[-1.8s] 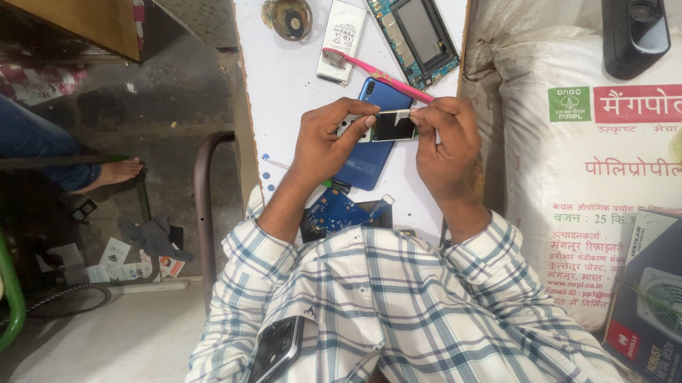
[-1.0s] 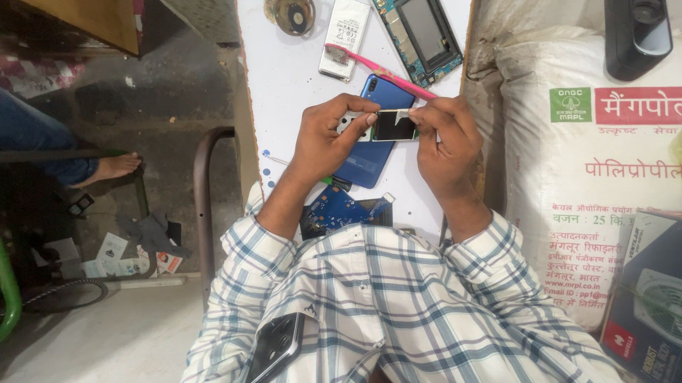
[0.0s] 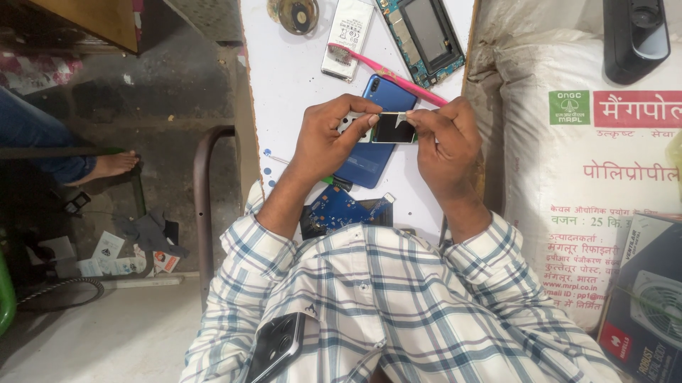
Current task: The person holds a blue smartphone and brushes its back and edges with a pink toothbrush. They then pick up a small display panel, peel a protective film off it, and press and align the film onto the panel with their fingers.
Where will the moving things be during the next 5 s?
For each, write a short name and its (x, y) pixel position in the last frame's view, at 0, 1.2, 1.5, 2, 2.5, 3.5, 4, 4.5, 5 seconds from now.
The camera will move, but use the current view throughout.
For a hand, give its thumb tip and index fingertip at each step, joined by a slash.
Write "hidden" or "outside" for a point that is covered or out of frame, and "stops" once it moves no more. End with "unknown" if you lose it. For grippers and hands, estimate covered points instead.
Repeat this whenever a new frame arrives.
small display panel with white keypad board: (377, 128) (381, 127) (381, 125) (381, 123) (378, 116) (374, 119) (365, 130) (363, 112) (367, 112)
left hand: (375, 117)/(375, 111) (378, 117)/(379, 110) (374, 116)/(374, 107) (373, 118)/(371, 107) (370, 114)/(367, 105) (369, 112)/(365, 91) (365, 110)/(360, 90) (365, 113)/(338, 59) (376, 130)/(330, 48)
right hand: (412, 117)/(412, 114) (424, 115)/(424, 114) (426, 117)/(431, 114) (428, 114)/(434, 110) (431, 112)/(437, 102) (437, 114)/(442, 92) (419, 121)/(416, 121) (399, 124)/(395, 119) (403, 122)/(403, 114)

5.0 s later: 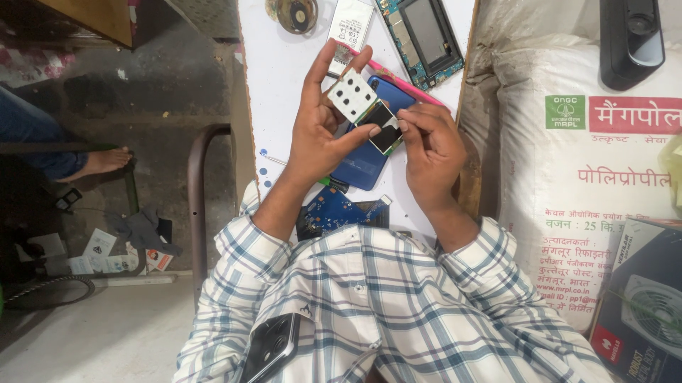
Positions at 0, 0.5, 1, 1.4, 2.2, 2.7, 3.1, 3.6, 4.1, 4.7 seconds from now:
left hand: (376, 130)/(332, 46) (370, 115)/(345, 50) (370, 116)/(354, 63) (370, 116)/(354, 66) (373, 116)/(358, 63) (374, 117)/(360, 63) (372, 118)/(357, 66) (371, 116)/(355, 65) stops

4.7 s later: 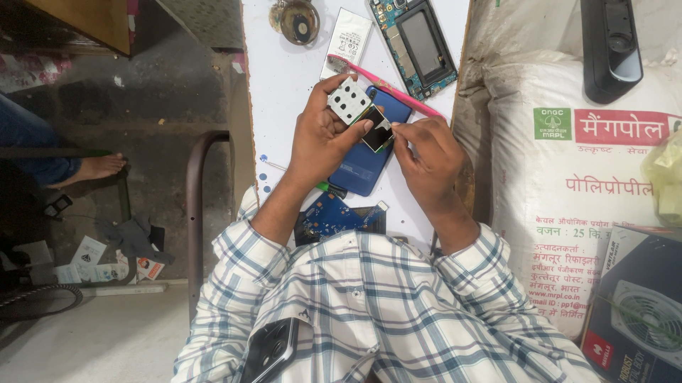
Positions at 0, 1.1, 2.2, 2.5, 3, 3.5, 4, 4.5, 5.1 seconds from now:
left hand: (366, 124)/(350, 75) (355, 115)/(333, 73) (362, 119)/(342, 78) (361, 119)/(341, 78) (362, 121)/(342, 80) (358, 121)/(339, 81) (355, 118)/(333, 78) stops

